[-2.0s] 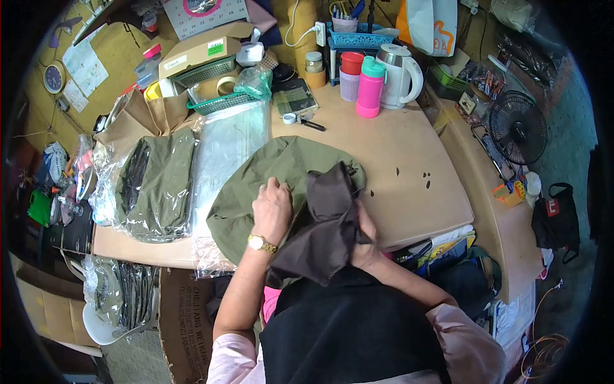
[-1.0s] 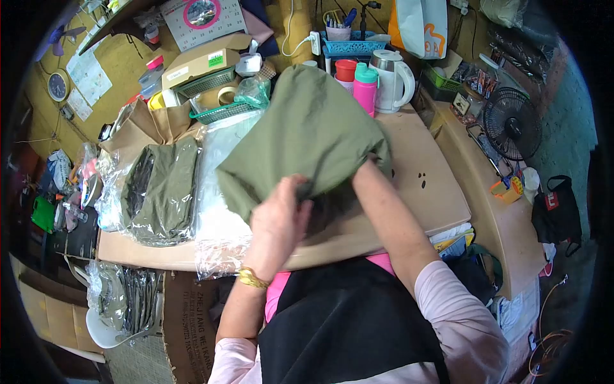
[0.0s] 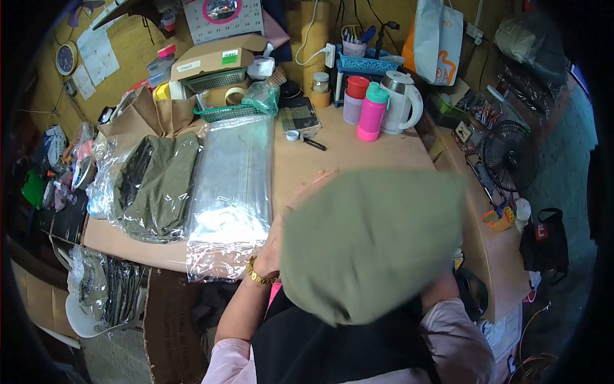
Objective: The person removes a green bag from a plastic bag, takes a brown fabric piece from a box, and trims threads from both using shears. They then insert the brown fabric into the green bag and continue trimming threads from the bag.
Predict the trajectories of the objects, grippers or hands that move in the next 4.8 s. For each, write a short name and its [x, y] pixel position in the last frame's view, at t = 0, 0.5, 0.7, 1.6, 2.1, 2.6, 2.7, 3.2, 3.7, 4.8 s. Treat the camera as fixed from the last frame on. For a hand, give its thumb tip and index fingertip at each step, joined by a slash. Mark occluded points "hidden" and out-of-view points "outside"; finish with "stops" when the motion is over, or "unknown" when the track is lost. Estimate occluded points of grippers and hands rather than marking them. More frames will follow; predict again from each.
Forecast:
olive green fabric bag: [369, 240] [377, 263] [394, 223] [385, 257] [400, 226] [344, 211] [379, 202] [371, 255] [384, 239] [336, 155]
left hand: [304, 221]/[329, 196] [327, 225]/[374, 209] [339, 219]/[372, 166] [340, 198]/[347, 203] [297, 192]/[297, 175] [375, 98]/[359, 91] [343, 94]/[331, 99] [328, 182]/[330, 196] [317, 183]/[315, 184] [248, 193]/[257, 184]
right hand: [375, 192]/[369, 185] [361, 203]/[357, 196] [362, 203]/[358, 195] [350, 209]/[347, 200] [352, 203]/[348, 195] [354, 201]/[348, 193] [355, 201]/[349, 193] [349, 200]/[343, 193] [345, 199]/[340, 192] [404, 153]/[407, 142]

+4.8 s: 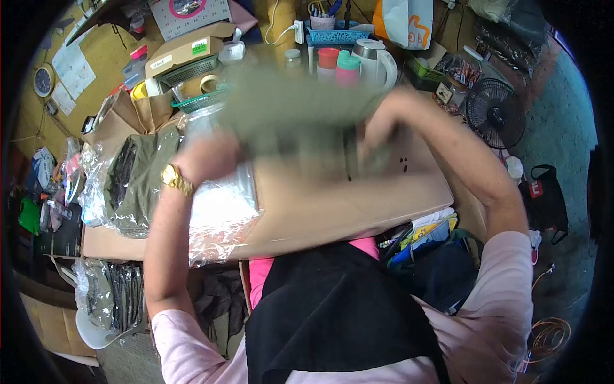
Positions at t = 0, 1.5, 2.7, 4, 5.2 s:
olive green fabric bag: [302, 115] [294, 170] [303, 167] [303, 162] [295, 177]
left hand: [221, 164]/[230, 154] [298, 215]/[299, 199] [282, 225]/[288, 215] [285, 225]/[273, 211] [217, 148]/[220, 159]
right hand: [372, 106]/[376, 97] [306, 230]/[305, 206] [345, 182]/[350, 182] [289, 224]/[293, 223] [338, 120]/[338, 120]

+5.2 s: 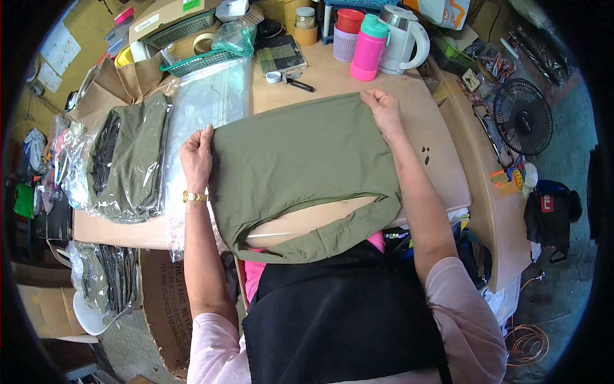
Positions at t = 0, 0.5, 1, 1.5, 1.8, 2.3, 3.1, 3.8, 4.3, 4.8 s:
olive green fabric bag: [302, 161] [325, 134] [287, 147] [287, 150] [287, 150] [286, 148] [257, 173] [249, 180] [249, 179] [258, 175]
black thread shears: [299, 84] [299, 84] [299, 84] [299, 84] [299, 84] [299, 84] [299, 84] [310, 215] stops
left hand: [207, 125]/[211, 138] [247, 145]/[231, 132] [243, 206]/[237, 189] [253, 205]/[251, 197] [324, 193]/[326, 186] [315, 182]/[312, 183] [295, 224]/[291, 222] stops
right hand: [359, 95]/[359, 95] [390, 88]/[383, 89] [345, 187]/[347, 176] [342, 191]/[341, 181] [336, 176]/[336, 175] [331, 178]/[337, 174] [305, 91]/[308, 84] [322, 216]/[327, 205] stops

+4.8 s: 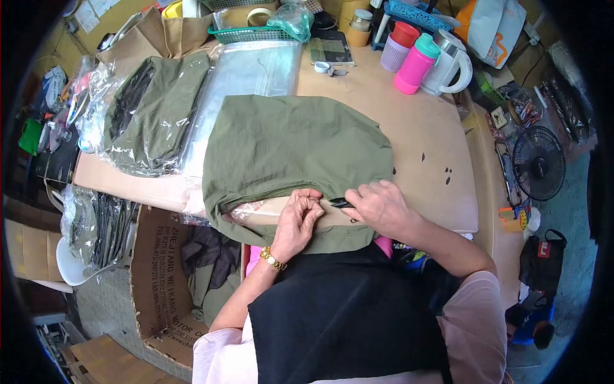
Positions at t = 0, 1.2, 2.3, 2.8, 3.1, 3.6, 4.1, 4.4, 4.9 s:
olive green fabric bag: [297, 154] [318, 160] [311, 157] [308, 154] [307, 152] [308, 152] [309, 141] stops
black thread shears: [342, 203] [368, 180] [320, 193] [310, 194] [302, 219] [306, 204] [308, 187] [314, 180] [313, 190]
left hand: [321, 209]/[317, 209] [257, 192]/[251, 192] [290, 215]/[286, 206] [280, 206]/[277, 212] [279, 206]/[277, 212] [229, 208]/[232, 214] [265, 209]/[261, 211] [288, 207]/[278, 189] [282, 205]/[279, 188]
right hand: [348, 208]/[358, 198] [361, 188]/[363, 186] [319, 191]/[315, 186] [306, 199]/[303, 185] [300, 224]/[302, 210] [301, 209]/[310, 200] [299, 191]/[310, 182] [300, 183]/[308, 175] [288, 194]/[292, 194]

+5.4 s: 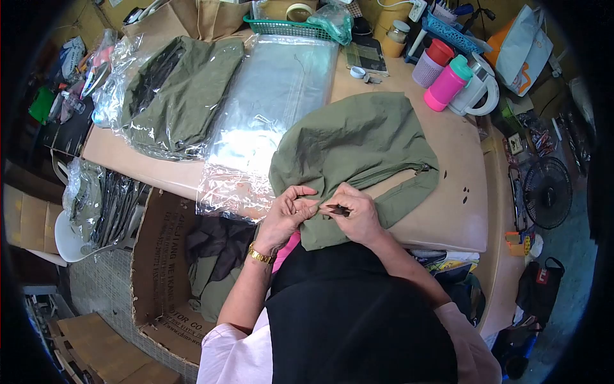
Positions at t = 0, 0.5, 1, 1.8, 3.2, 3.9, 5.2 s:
black thread shears: [340, 210] [264, 273] [354, 197] [334, 210] [361, 184] [353, 195] [417, 191]
left hand: [314, 205]/[313, 190] [317, 217]/[324, 203] [317, 213]/[321, 196] [321, 207]/[321, 206] [303, 214]/[298, 210] [318, 209]/[314, 208] [276, 154]/[266, 135]
right hand: [323, 211]/[325, 201] [253, 266]/[267, 262] [338, 200]/[334, 189] [327, 207]/[328, 196] [356, 184]/[356, 176] [351, 194]/[360, 190] [406, 190]/[412, 182]

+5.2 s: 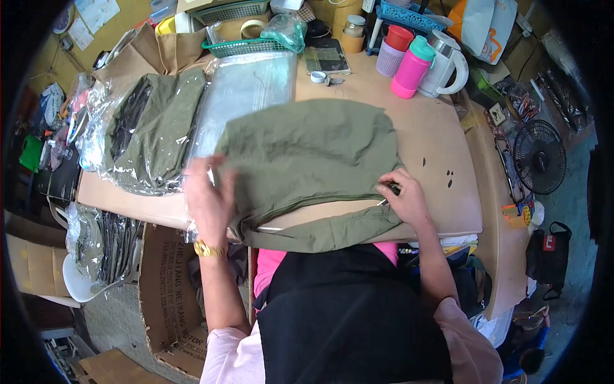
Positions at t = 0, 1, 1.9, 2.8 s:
olive green fabric bag: [309, 163] [325, 126] [321, 178] [326, 168]
black thread shears: [390, 186] [451, 119] [370, 115] [370, 115]
left hand: [238, 179]/[226, 163] [194, 164]/[200, 149] [234, 136]/[235, 139] [263, 222]/[257, 221]
right hand: [379, 187]/[384, 178] [444, 124]/[436, 107] [385, 119]/[384, 119] [390, 212]/[386, 210]

